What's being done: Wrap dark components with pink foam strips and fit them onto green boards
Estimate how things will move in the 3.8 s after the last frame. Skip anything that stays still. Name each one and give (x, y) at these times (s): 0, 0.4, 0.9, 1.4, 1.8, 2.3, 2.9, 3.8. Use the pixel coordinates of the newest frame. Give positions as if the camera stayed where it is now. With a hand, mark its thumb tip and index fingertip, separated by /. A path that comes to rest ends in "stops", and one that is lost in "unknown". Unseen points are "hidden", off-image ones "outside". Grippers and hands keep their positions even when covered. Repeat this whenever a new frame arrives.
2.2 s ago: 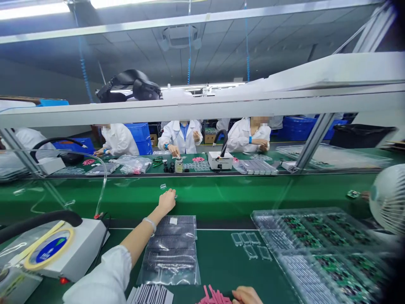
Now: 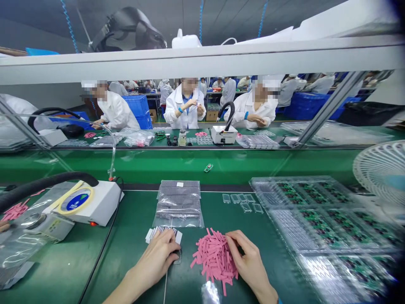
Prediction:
dark glass display panel: (177, 258) (177, 254) (175, 253) (190, 260) (193, 271) (192, 266) (201, 270) (208, 282)
left hand: (175, 253)/(180, 253) (174, 253)/(178, 252) (176, 249)/(174, 254) (192, 268)/(194, 256) (195, 278)/(201, 260) (196, 279)/(194, 259) (203, 276)/(192, 258) (204, 277)/(202, 275)
right hand: (229, 238)/(225, 239) (224, 243)/(221, 243) (203, 265)/(199, 272) (194, 265)/(193, 270) (193, 271)/(198, 278) (221, 275)/(218, 278) (202, 286)/(196, 263) (205, 292)/(203, 272)

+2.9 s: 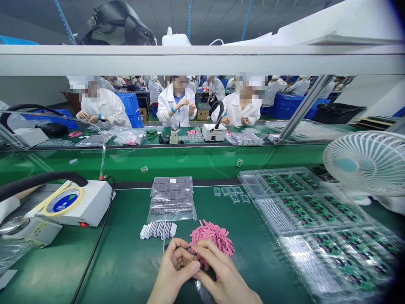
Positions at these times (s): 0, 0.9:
dark glass display panel: (196, 257) (202, 266)
left hand: (197, 261)/(187, 247) (198, 261)/(196, 261)
right hand: (197, 271)/(191, 251) (200, 274)/(198, 257)

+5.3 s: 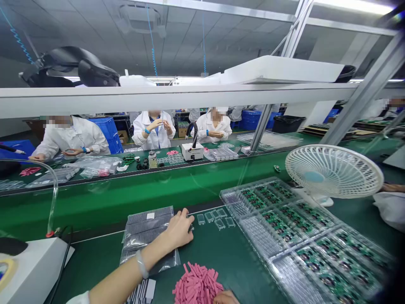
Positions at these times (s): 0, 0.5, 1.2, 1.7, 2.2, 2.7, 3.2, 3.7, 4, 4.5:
clear plastic frame: hidden (184, 220) (185, 223) outside outside outside outside outside outside outside
left hand: (190, 229)/(191, 220) (185, 221)/(187, 215) (186, 231)/(187, 223) outside/(195, 299) outside/(179, 300) outside outside outside/(169, 296) outside/(168, 303) outside

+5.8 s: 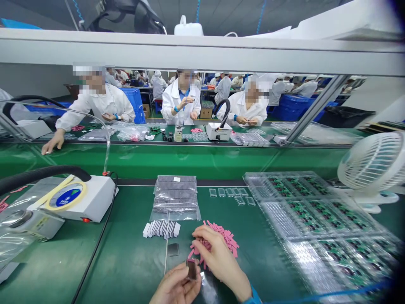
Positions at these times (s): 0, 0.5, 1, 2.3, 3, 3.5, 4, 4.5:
clear plastic frame: (192, 270) (171, 267) (172, 265) (191, 272) (180, 280) (219, 300) (213, 261) hidden
dark glass display panel: (192, 270) (171, 267) (172, 266) (191, 273) (180, 280) (219, 300) (213, 261) (208, 270)
pink foam strip: (192, 261) (172, 257) (172, 255) (189, 262) (180, 269) (216, 287) (211, 251) hidden
white backlight plate: (177, 230) (177, 230) (188, 228) (201, 271) (192, 283) (236, 299) (235, 260) (211, 268)
left hand: (189, 264)/(193, 261) (169, 265)/(177, 261) (171, 263)/(178, 261) (189, 268)/(196, 265) (179, 278)/(186, 274) (216, 297)/(233, 295) (210, 258)/(216, 256) (208, 266)/(206, 252)
right hand: (194, 239)/(191, 239) (180, 233)/(177, 225) (187, 230)/(185, 225) (205, 279)/(203, 285) (218, 303)/outside outside/(228, 274) (231, 269)/(231, 243) (222, 280)/(212, 271)

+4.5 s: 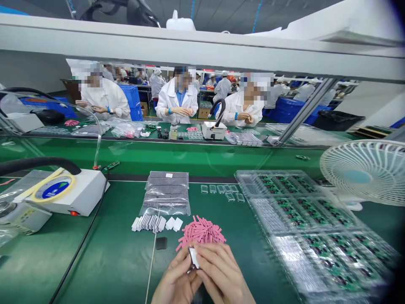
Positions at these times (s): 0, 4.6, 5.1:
bunch of green circuit boards: hidden outside (245, 225)
right hand: (204, 269)/(195, 260) outside (242, 216)/(247, 210)

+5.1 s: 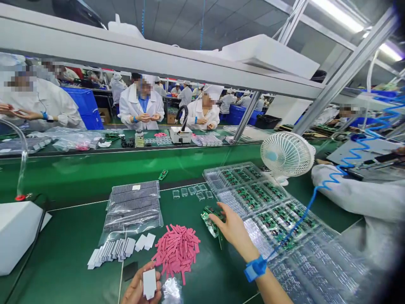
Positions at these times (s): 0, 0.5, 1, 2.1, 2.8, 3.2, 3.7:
dark glass display panel: hidden hidden hidden hidden hidden (165, 279) (168, 290)
white backlight plate: hidden (153, 276) (157, 271) (164, 277) hidden hidden hidden
green circuit board: hidden (219, 235) (172, 267) (161, 284) (161, 277) (166, 278) (168, 284)
right hand: (211, 213)/(215, 205) (217, 237)/(226, 245) (182, 266)/(181, 265) (165, 287)/outside (166, 281)/outside (168, 289)/(170, 282) (173, 290)/(175, 288)

